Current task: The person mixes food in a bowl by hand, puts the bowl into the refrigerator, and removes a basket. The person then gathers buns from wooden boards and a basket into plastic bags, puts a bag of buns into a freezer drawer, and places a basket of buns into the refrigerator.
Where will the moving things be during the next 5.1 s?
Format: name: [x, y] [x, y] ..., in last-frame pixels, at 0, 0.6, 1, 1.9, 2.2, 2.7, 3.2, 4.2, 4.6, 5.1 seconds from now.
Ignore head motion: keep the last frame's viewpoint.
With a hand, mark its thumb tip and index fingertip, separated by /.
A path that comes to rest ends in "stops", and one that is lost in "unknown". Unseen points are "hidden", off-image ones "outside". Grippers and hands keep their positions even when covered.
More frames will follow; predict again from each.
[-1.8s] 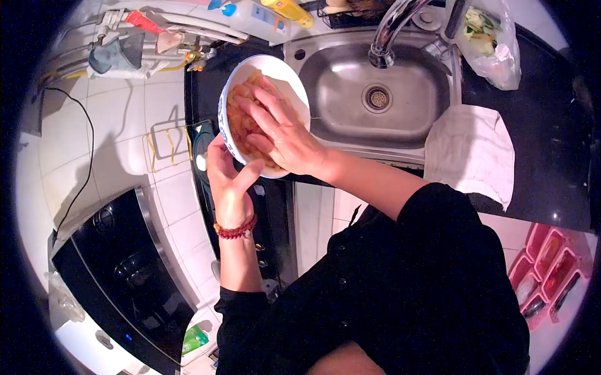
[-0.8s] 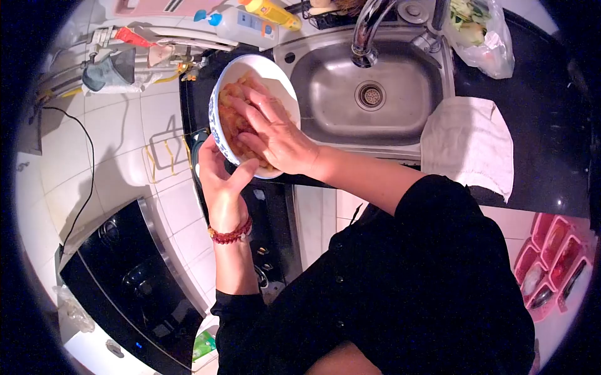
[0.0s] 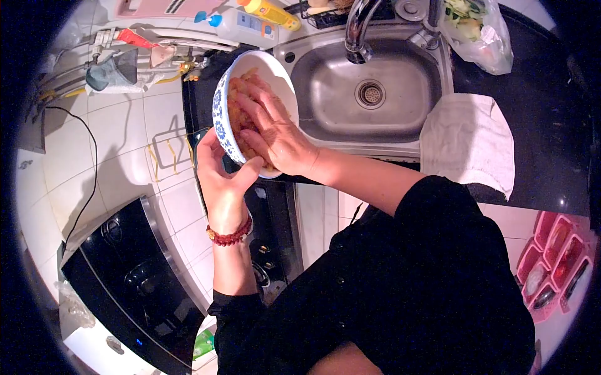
blue-and-white bowl of orange food: [254, 113] [262, 114] [263, 112] [267, 167] [260, 191] [269, 240] [308, 313] outside outside outside
left hand: [257, 160]/[227, 126] [265, 162]/[232, 128] [267, 160]/[233, 125] [264, 201]/[269, 175] [258, 221]/[263, 195] [277, 268]/[273, 242] [323, 332]/[316, 313] outside outside outside
right hand: [246, 133]/[237, 93] [254, 133]/[246, 93] [251, 134]/[247, 92] [286, 178]/[254, 155] [253, 197]/[238, 185] [258, 239]/[250, 239] [287, 339]/[283, 342] outside outside outside

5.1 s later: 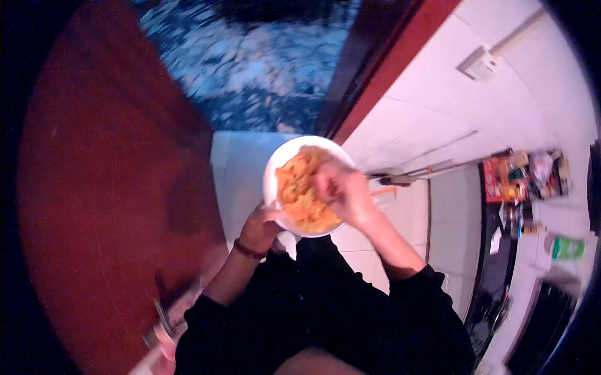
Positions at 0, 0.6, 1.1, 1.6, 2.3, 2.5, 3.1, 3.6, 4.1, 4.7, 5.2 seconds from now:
blue-and-white bowl of orange food: [309, 186] [249, 86] [246, 32] [266, 13] outside outside outside outside outside outside outside
left hand: [277, 211]/[288, 188] [218, 101]/[231, 99] [220, 38]/[227, 42] [245, 17]/[253, 21] outside outside outside outside outside outside outside
right hand: [329, 192]/[325, 189] [484, 100]/[490, 95] [430, 114]/[441, 111] [294, 148]/[295, 150] [325, 101]/[326, 106] [340, 87]/[341, 92] [409, 19]/[407, 21] [408, 36]/[409, 39] outside outside outside

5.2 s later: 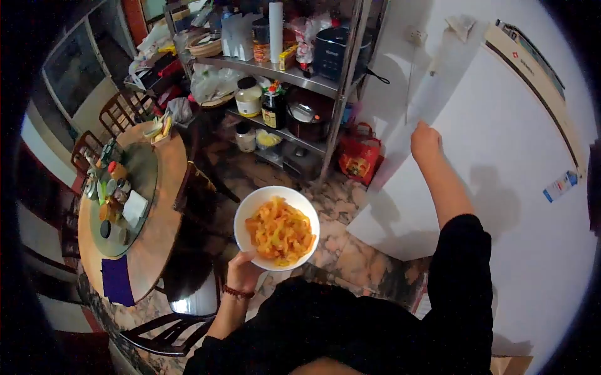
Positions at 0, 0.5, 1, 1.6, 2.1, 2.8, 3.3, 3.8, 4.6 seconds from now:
blue-and-white bowl of orange food: [276, 228] [306, 216] [302, 217] [293, 225] [339, 119] [397, 102] [415, 106] [414, 110] [414, 110]
white refrigerator door: [488, 145] [465, 236] [385, 362] stops
left hand: [249, 253]/[257, 237] [280, 222]/[290, 214] [271, 203]/[289, 207] [249, 201]/[274, 207] [281, 101]/[305, 110] [385, 81]/[398, 81] [405, 83]/[415, 89] [362, 151]/[371, 141] [278, 210]/[285, 206]
right hand: [419, 139]/[420, 136] [369, 286]/[376, 283] [302, 344]/[310, 347] outside outside outside outside outside [257, 345]/[260, 348]

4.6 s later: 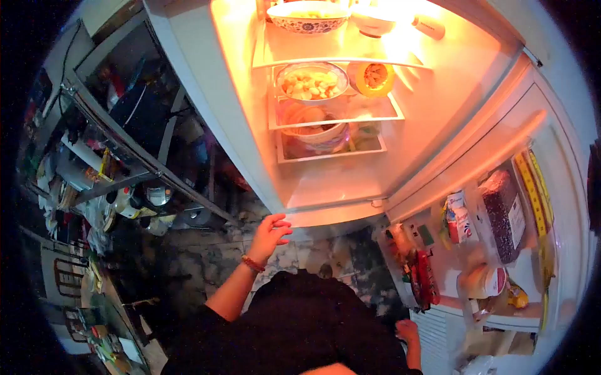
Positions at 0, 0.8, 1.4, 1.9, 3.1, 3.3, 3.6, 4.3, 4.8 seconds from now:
small stuffed pumpkin: [373, 77] [372, 77] [364, 54] [361, 59] hidden hidden hidden hidden hidden
beige plastic colander basket: [315, 129] [315, 129] [315, 129] [315, 129] [315, 129] [315, 129] [317, 118] [325, 211] [300, 302]
round pale bun: hidden hidden [312, 116] [312, 116] [312, 116] [312, 116] [313, 119] [316, 200] [285, 293]
dark red piece of food: hidden hidden hidden hidden hidden hidden hidden [334, 209] [305, 290]
left hand: [285, 226]/[284, 216] [206, 270]/[206, 264] [218, 256]/[218, 252] [212, 261]/[212, 256] [215, 267]/[216, 262] [216, 266]/[217, 261] [216, 263]/[217, 257] [222, 266]/[226, 261] [265, 311]/[267, 305]
right hand: [396, 327]/[399, 326] [350, 87]/[390, 80] [352, 61]/[370, 55] [358, 66]/[370, 69] [338, 111]/[339, 108] [331, 137]/[344, 137] [321, 130]/[334, 133] [340, 237]/[338, 230] [326, 320]/[329, 307]

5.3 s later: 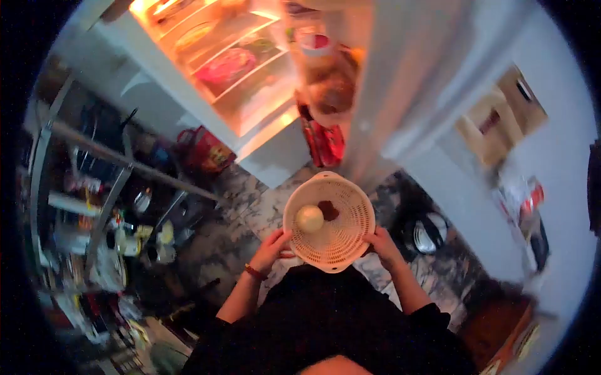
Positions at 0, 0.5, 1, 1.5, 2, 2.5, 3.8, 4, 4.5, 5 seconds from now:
white refrigerator door: [380, 80] [339, 78] [271, 84] hidden hidden hidden hidden hidden hidden hidden
beige plastic colander basket: [329, 222] [417, 286] [464, 309] [481, 342] [484, 368] [507, 364] [511, 352] stops
round pale bun: [309, 218] [411, 267] [465, 292] [486, 330] [487, 359] [508, 356] [512, 346] stops
dark red piece of food: [328, 210] [419, 275] [465, 301] [480, 338] [479, 368] [505, 362] [510, 353] stops
small white bun: hidden hidden hidden hidden [491, 368] [491, 368] [488, 370] [489, 371] [488, 373] [504, 357]
small white bun: hidden hidden hidden hidden hidden outside [493, 367] [493, 368] [494, 369] [508, 356]
left hand: [289, 233]/[293, 231] [383, 228]/[407, 214] [302, 183]/[301, 166] [469, 305]/[473, 297] [488, 354]/[483, 351] [504, 353]/[500, 352] [510, 341]/[507, 341] stops
right hand: [363, 237]/[359, 231] [412, 311]/[413, 304] [436, 327]/[440, 320] [459, 359]/[462, 355] outside outside [493, 367]/[500, 366] [494, 368]/[499, 368] [495, 370]/[497, 371] [510, 358]/[511, 361]

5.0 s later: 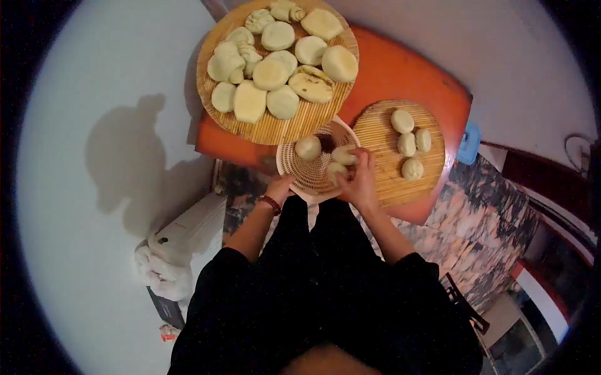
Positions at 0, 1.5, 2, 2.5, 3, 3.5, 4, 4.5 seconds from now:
small white bun: [345, 155] [329, 169] stops
small white bun: [337, 172] [310, 167] stops
large round steamed bun: [339, 64] [372, 97] [358, 143] [371, 173] [367, 177] [374, 174] [362, 164] [358, 164]
oblong speckled folded bun: [312, 84] [312, 84] [312, 84] [315, 90] [346, 144] [339, 150] [335, 147] [335, 147]
left hand: [294, 175]/[296, 175] [278, 183]/[272, 172] [285, 158]/[283, 130] [307, 95]/[331, 76] [342, 142]/[360, 133] [327, 158]/[344, 137] [256, 118]/[236, 89] [260, 118]/[233, 88]
right hand: [343, 172]/[355, 153] [397, 91]/[375, 84] [364, 143]/[358, 132] [380, 172]/[372, 165] [380, 176]/[369, 169] [385, 172]/[374, 166] [373, 161]/[361, 156] [368, 160]/[355, 155]

